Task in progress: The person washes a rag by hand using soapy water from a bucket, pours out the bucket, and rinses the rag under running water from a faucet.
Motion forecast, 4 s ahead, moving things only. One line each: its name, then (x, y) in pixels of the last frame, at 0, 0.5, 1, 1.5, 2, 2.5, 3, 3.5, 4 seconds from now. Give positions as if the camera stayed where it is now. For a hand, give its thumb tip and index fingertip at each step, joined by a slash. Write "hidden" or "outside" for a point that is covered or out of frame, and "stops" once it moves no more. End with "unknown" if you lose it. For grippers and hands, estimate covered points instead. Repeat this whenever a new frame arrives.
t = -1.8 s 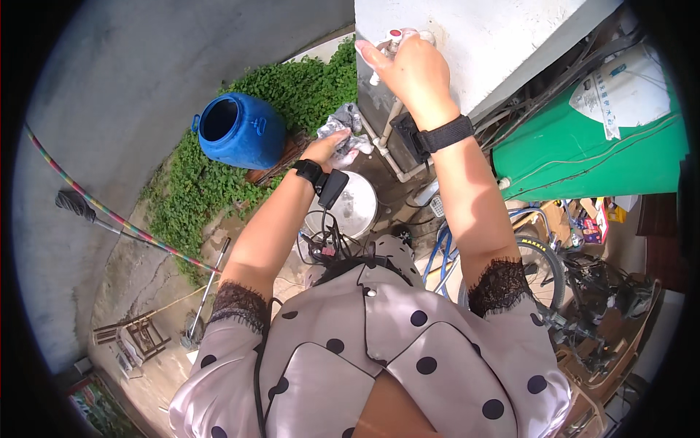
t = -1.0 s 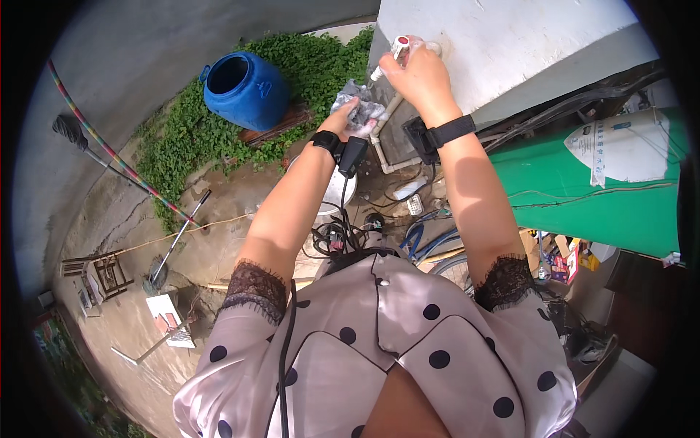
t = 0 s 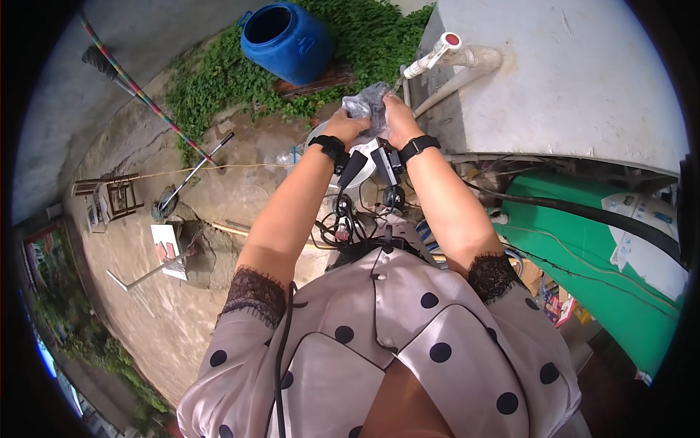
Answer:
gray rag: (369, 107) (397, 95) (405, 103) (367, 70) (349, 85) (315, 99) (366, 79) (374, 90) (370, 104)
left hand: (368, 122)/(360, 111) (395, 106)/(389, 86) (390, 116)/(394, 83) (366, 80)/(369, 76) (344, 98)/(341, 83) (317, 111)/(313, 98) (367, 91)/(374, 92) (366, 92)/(374, 93) (350, 102)/(355, 107)
right hand: (383, 91)/(373, 94) (416, 98)/(409, 93) (411, 114)/(409, 107) (394, 84)/(401, 76) (372, 88)/(369, 86) (404, 74)/(388, 76) (383, 85)/(374, 90) (397, 92)/(402, 90) (385, 100)/(383, 90)

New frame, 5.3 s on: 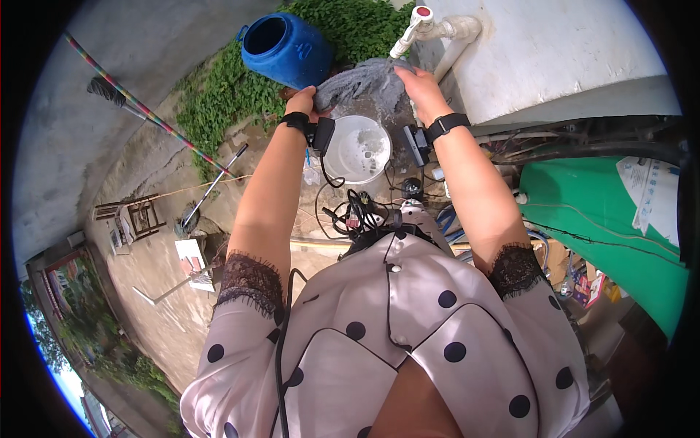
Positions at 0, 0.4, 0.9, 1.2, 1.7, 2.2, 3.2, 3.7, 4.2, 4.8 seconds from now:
gray rag: (363, 85) (378, 94) (369, 89) (349, 91) (383, 88) (382, 84) (369, 90) (360, 106) (359, 115) (383, 88)
left hand: (314, 82)/(319, 84) (369, 75)/(372, 86) (300, 94)/(307, 96) (281, 103)/(288, 106) (356, 84)/(363, 97) (356, 79)/(367, 83) (355, 70)/(371, 77) (350, 97)/(347, 89) (348, 103)/(352, 88) (371, 86)/(353, 79)
right hand: (397, 68)/(392, 70) (388, 70)/(376, 79) (422, 69)/(418, 66) (408, 61)/(410, 63) (401, 77)/(390, 76) (403, 69)/(404, 68) (377, 84)/(380, 70) (370, 92)/(368, 97) (363, 97)/(356, 105) (398, 73)/(393, 71)

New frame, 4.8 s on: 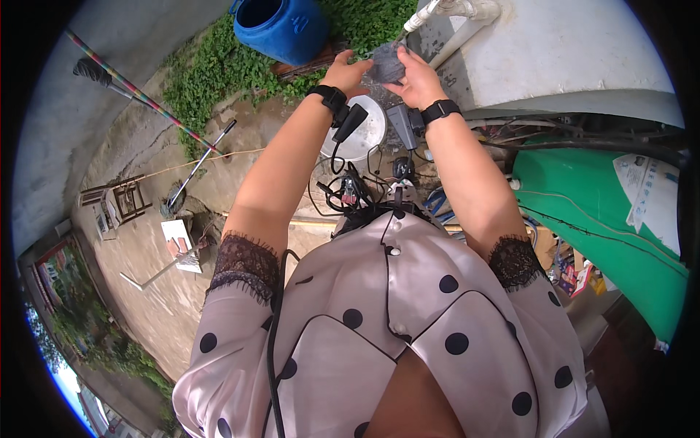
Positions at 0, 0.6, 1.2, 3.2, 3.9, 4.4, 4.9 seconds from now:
gray rag: (385, 64) (379, 49) (387, 42) (373, 69) (380, 64) (367, 74) (374, 71)
left hand: (373, 61)/(353, 53) (363, 35)/(373, 40) (383, 50)/(385, 33) (363, 52)/(371, 57) (366, 38)/(383, 51) (364, 66)/(361, 62) (381, 60)/(360, 38)
right hand: (403, 48)/(397, 47) (393, 56)/(402, 44) (401, 62)/(413, 43) (389, 43)/(392, 51) (381, 56)/(390, 50) (377, 52)/(383, 55) (393, 48)/(382, 59)

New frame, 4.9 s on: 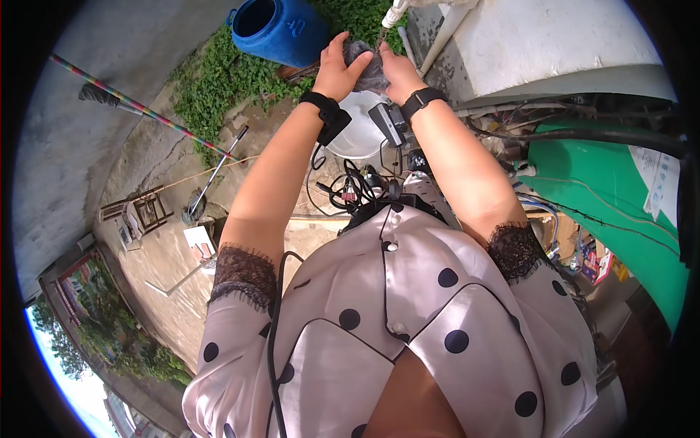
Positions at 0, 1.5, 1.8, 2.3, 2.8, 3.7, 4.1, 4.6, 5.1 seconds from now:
gray rag: (369, 68) (358, 54) (364, 59) (371, 65) (381, 47) (377, 50) (376, 52) (370, 64) (355, 68)
left hand: (373, 57)/(350, 36) (355, 44)/(352, 40) (354, 40)/(349, 39) (344, 47)/(334, 54) (362, 43)/(363, 47) (357, 35)/(368, 45) (356, 47)/(368, 45) (354, 58)/(363, 61) (350, 48)/(362, 56)
right hand: (386, 42)/(378, 54) (373, 42)/(383, 49) (368, 51)/(381, 42) (365, 46)/(371, 41) (396, 24)/(382, 28) (387, 37)/(384, 32) (396, 37)/(399, 33) (383, 41)/(381, 37) (353, 57)/(361, 42)

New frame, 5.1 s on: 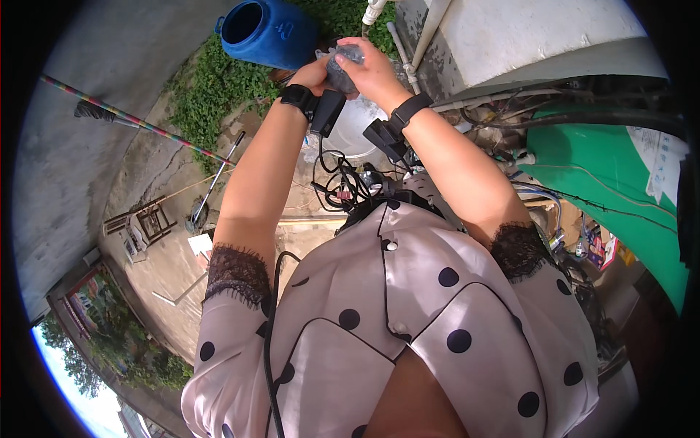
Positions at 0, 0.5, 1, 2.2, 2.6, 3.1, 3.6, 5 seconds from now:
gray rag: (342, 68) (330, 84) (351, 73) (355, 45) (347, 34) (352, 61) (357, 56) (352, 62)
left hand: (336, 49)/(349, 56) (325, 71)/(326, 64) (344, 62)/(339, 49) (331, 28)/(332, 31) (347, 31)/(342, 25) (329, 47)/(330, 58) (344, 45)/(361, 55) (337, 39)/(354, 46)
right hand: (338, 58)/(345, 42) (331, 64)/(336, 66) (355, 53)/(346, 59) (383, 64)/(391, 41) (360, 65)/(370, 36) (351, 47)/(359, 41) (342, 57)/(348, 60) (347, 60)/(353, 59)

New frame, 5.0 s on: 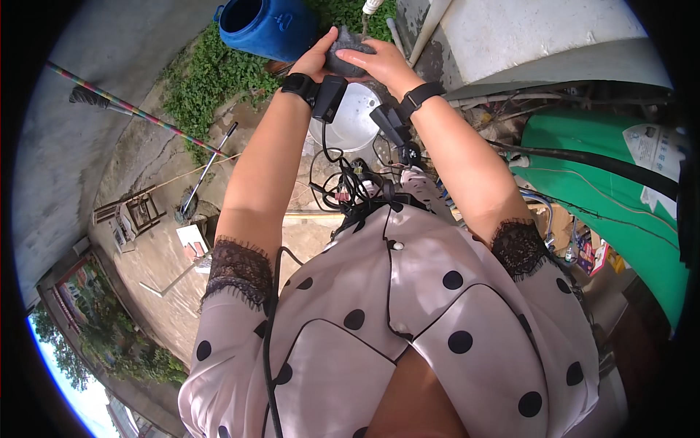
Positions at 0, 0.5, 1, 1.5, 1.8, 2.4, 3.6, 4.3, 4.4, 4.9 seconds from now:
gray rag: (348, 55) (349, 59) (351, 54) (352, 56) (350, 61) (344, 55) (350, 65) (342, 58) (342, 60) (307, 65)
left hand: (334, 30)/(351, 39) (325, 44)/(333, 50) (339, 45)/(338, 50) (337, 40)/(348, 43) (343, 44)/(349, 43) (328, 56)/(334, 46) (325, 34)/(340, 47) (329, 47)/(335, 50) (327, 51)/(334, 54) (285, 63)/(295, 63)
right hand: (343, 52)/(349, 52) (338, 49)/(355, 34) (356, 40)/(362, 33) (348, 45)/(369, 22) (355, 39)/(356, 23) (354, 46)/(352, 48) (367, 47)/(368, 53) (356, 37)/(347, 40) (357, 37)/(348, 41) (371, 86)/(375, 84)

